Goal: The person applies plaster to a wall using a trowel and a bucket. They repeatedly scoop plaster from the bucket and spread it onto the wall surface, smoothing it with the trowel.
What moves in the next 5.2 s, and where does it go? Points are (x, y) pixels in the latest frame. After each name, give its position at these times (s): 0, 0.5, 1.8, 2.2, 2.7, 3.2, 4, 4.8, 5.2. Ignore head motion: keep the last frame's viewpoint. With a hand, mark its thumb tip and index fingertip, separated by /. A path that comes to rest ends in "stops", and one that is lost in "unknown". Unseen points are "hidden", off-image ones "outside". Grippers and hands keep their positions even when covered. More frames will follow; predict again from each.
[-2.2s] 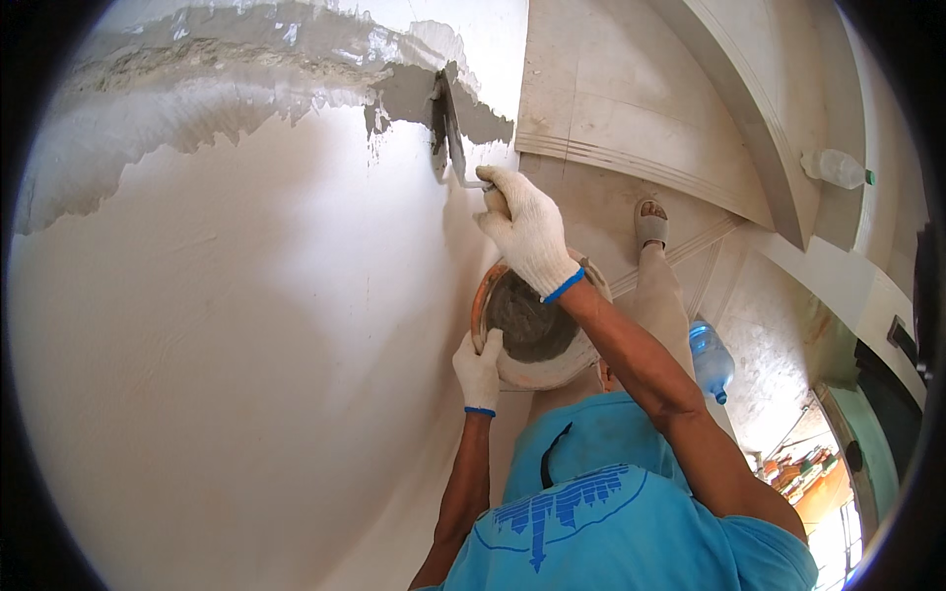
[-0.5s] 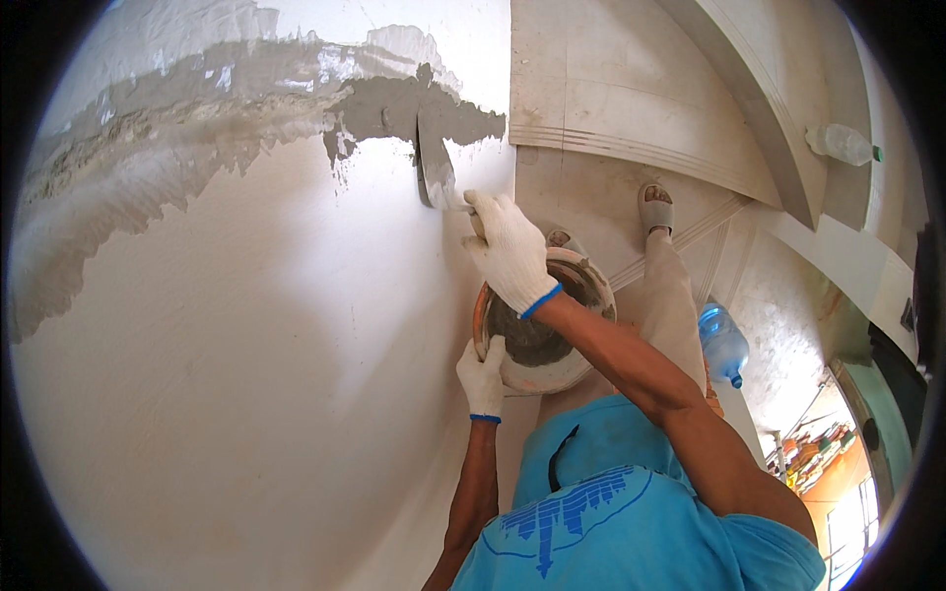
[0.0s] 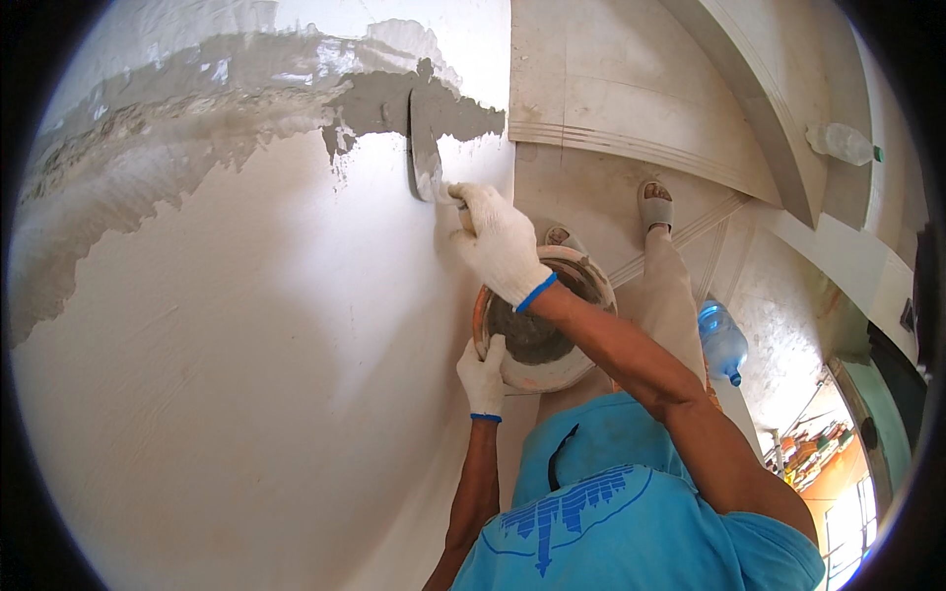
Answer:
metal trowel with wooden handle: (429, 168) (421, 180) (448, 156) (437, 158) (465, 175) (466, 174) (457, 148) (491, 183) (444, 157)
right hand: (464, 229)/(453, 192) (462, 255)/(456, 207) (476, 214)/(473, 178) (464, 214)/(457, 184) (488, 237)/(489, 200) (485, 229)/(487, 196) (479, 202)/(481, 172) (517, 250)/(521, 216) (478, 223)/(482, 189)

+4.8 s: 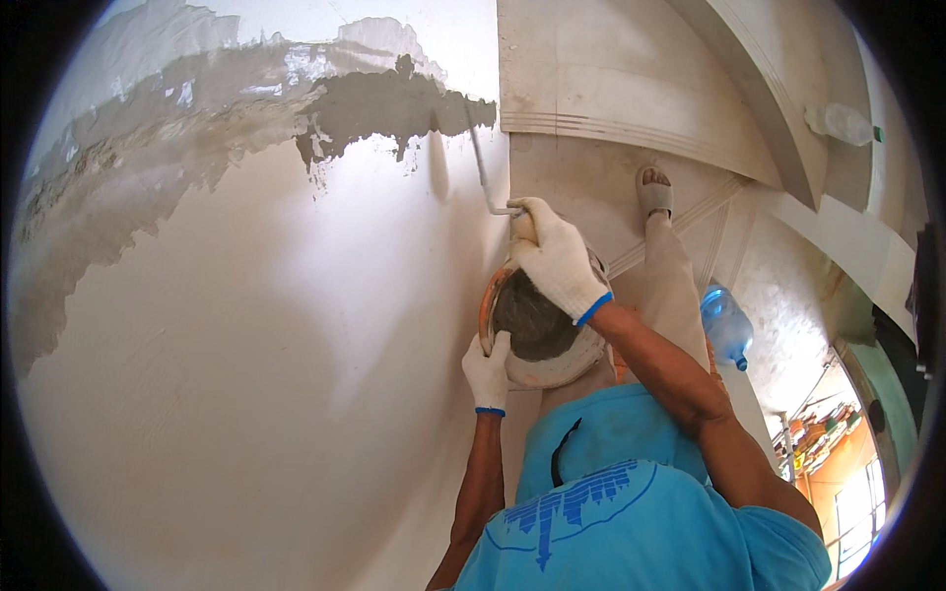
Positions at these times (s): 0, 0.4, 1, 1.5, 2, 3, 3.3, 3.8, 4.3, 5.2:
metal trowel with wooden handle: (483, 176) (434, 152) (416, 163) (345, 246) (428, 120) (381, 146) (337, 191) (361, 174) (364, 204) (436, 125)
orange plaster bucket: (544, 316) (547, 318) (549, 318) (549, 315) (547, 314) (548, 308) (553, 300) (553, 303) (558, 295) (575, 289)
left hand: (504, 332)/(501, 331) (506, 332)/(503, 332) (506, 332)/(502, 329) (505, 337)/(499, 330) (506, 331)/(503, 332) (506, 321)/(503, 320) (501, 323)/(498, 319) (503, 320)/(502, 318) (501, 319)/(498, 314) (529, 312)/(526, 310)
right hand: (513, 242)/(516, 207) (471, 217)/(474, 182) (453, 244)/(460, 190) (427, 287)/(415, 227) (465, 200)/(470, 157) (457, 256)/(453, 191) (409, 293)/(402, 231) (430, 270)/(430, 214) (438, 299)/(431, 239) (476, 192)/(479, 152)

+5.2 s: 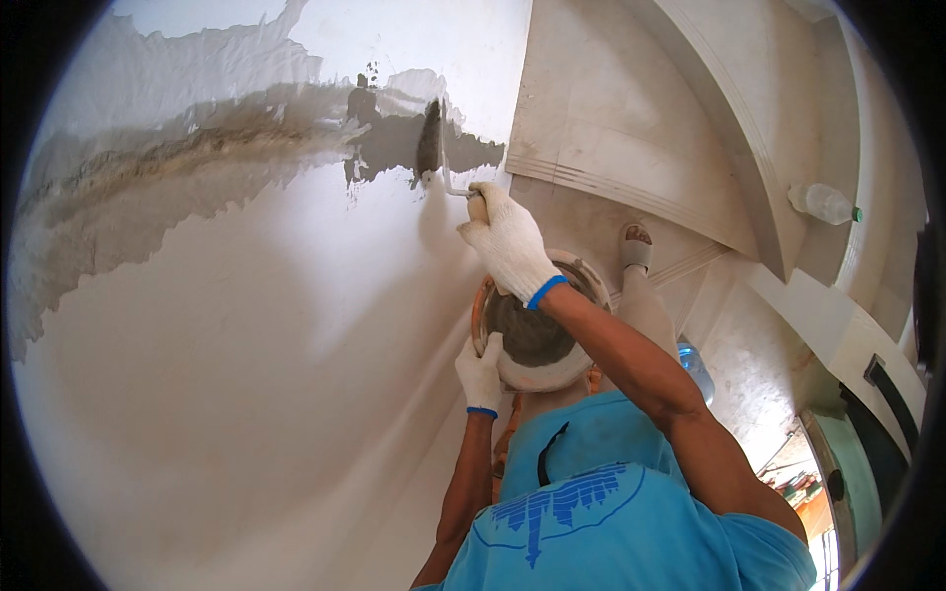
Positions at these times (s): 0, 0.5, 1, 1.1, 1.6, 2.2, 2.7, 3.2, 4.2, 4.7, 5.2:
metal trowel with wooden handle: (446, 164) (438, 166) (434, 195) (430, 188) (419, 209) (412, 212) (451, 226) (366, 273) (680, 286) (632, 294) (628, 296)
orange plaster bucket: (540, 321) (527, 328) (532, 323) (531, 323) (522, 325) (517, 318) (515, 313) (519, 314) (532, 295) (540, 285) (566, 300)
left hand: (496, 333)/(494, 332) (484, 339)/(485, 335) (486, 337)/(487, 333) (487, 337)/(486, 333) (476, 338)/(475, 332) (468, 336)/(470, 323) (469, 321)/(471, 318) (468, 325)/(468, 317) (486, 297)/(489, 302) (489, 299)/(493, 301) (514, 311)/(501, 319)
right hand: (468, 225)/(477, 192) (454, 236)/(468, 193) (457, 266)/(462, 216) (454, 258)/(458, 213) (436, 284)/(445, 232) (430, 286)/(436, 232) (458, 287)/(469, 245) (400, 351)/(404, 295) (676, 356)/(676, 315) (680, 355)/(671, 311) (706, 301)/(698, 284)

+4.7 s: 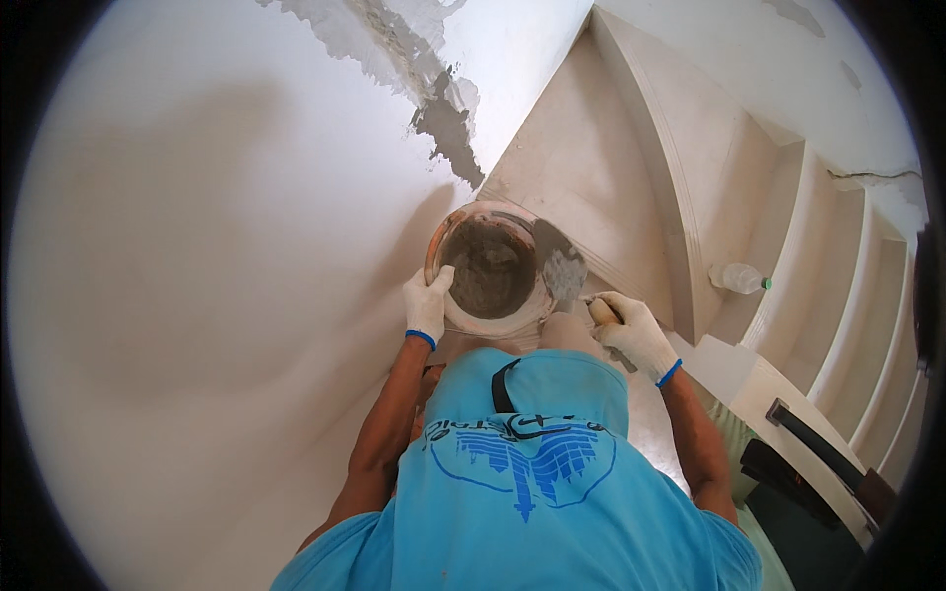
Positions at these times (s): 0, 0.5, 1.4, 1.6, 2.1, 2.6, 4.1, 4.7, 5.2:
metal trowel with wooden handle: (565, 279) (563, 275) (518, 264) (515, 264) (531, 295) (527, 296) (485, 176) (469, 166) (440, 149)
orange plaster bucket: (492, 269) (518, 263) (521, 281) (523, 285) (531, 286) (505, 265) (449, 307) (444, 318) (448, 318)
left hand: (449, 268)/(450, 273) (479, 258)/(463, 268) (501, 261)/(478, 250) (507, 263)/(486, 252) (512, 261)/(491, 257) (464, 250)/(450, 265) (412, 300)/(406, 304) (411, 310)/(406, 313) (415, 310)/(410, 312)
right hand: (596, 332)/(593, 301) (622, 290)/(617, 277) (553, 274)/(554, 269) (534, 258)/(534, 254) (567, 272)/(560, 265) (592, 313)/(569, 301) (482, 222)/(486, 210) (469, 211)/(480, 204) (431, 206)/(446, 199)

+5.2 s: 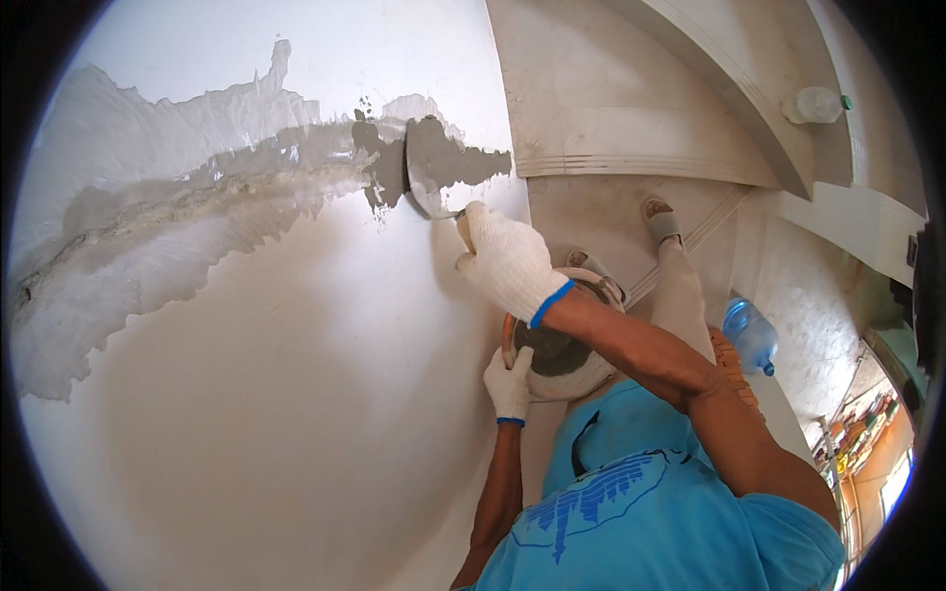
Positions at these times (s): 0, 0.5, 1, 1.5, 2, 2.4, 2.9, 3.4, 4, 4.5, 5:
metal trowel with wooden handle: (433, 188) (448, 170) (436, 180) (413, 209) (396, 208) (419, 183) (426, 184) (423, 191) (609, 275) (611, 298) (587, 287)
orange plaster bucket: (565, 332) (565, 334) (564, 332) (568, 330) (568, 331) (566, 329) (565, 328) (567, 325) (560, 307) (572, 295) (578, 301)
left hand: (528, 346)/(525, 348) (529, 347)/(526, 347) (528, 344)/(525, 352) (532, 345)/(527, 353) (530, 346)/(527, 350) (527, 345)/(525, 344) (526, 346)/(524, 345) (527, 342)/(523, 342) (520, 327)/(519, 332) (534, 308)/(528, 317) (547, 310)/(534, 314)
right hand: (472, 254)/(482, 234) (484, 228)/(498, 209) (481, 252)/(488, 215) (474, 281)/(479, 252) (460, 285)/(461, 243) (460, 257)/(466, 221) (464, 252)/(473, 220) (466, 264)/(469, 228) (672, 298)/(647, 261) (646, 285)/(644, 282) (629, 284)/(625, 279)

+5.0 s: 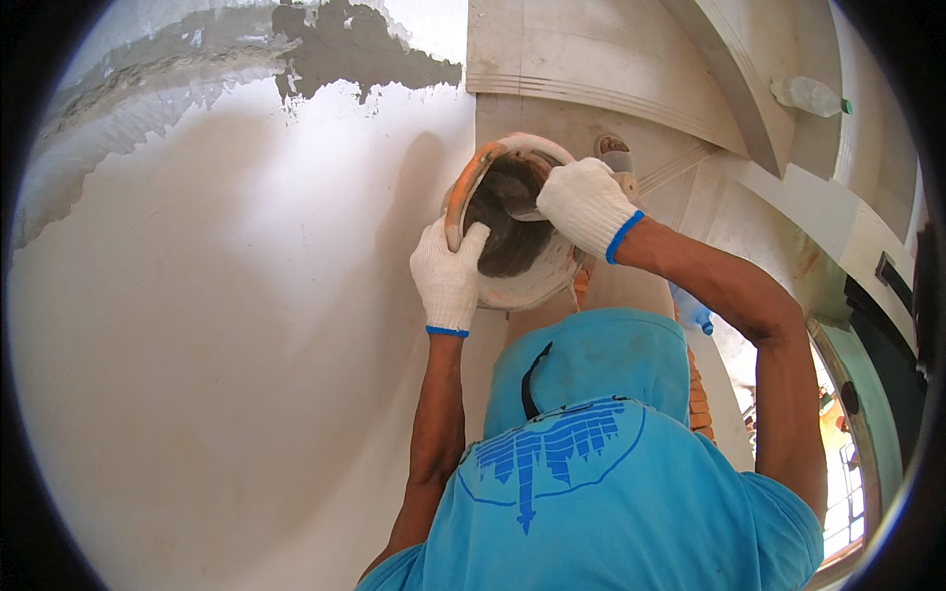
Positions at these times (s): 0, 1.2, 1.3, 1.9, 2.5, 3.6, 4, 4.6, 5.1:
metal trowel with wooden handle: (528, 208) (554, 215) (551, 205) (448, 89) (423, 83) (401, 78) (394, 73) (374, 83) (365, 73)
orange plaster bucket: (516, 222) (490, 213) (490, 213) (491, 245) (492, 254) stops
left hand: (480, 227)/(465, 231) (437, 231)/(437, 244) (436, 232)/(437, 244) (447, 265)/(445, 270) (449, 271)/(448, 274) (448, 272)/(447, 283) (452, 270)/(450, 277) stops
right hand: (575, 212)/(570, 206) (616, 234)/(595, 221) (615, 231)/(593, 215) (485, 141)/(481, 109) (456, 128)/(458, 107) (424, 138)/(434, 107) (436, 141)/(441, 105) (428, 154)/(427, 104) (420, 143)/(417, 96)

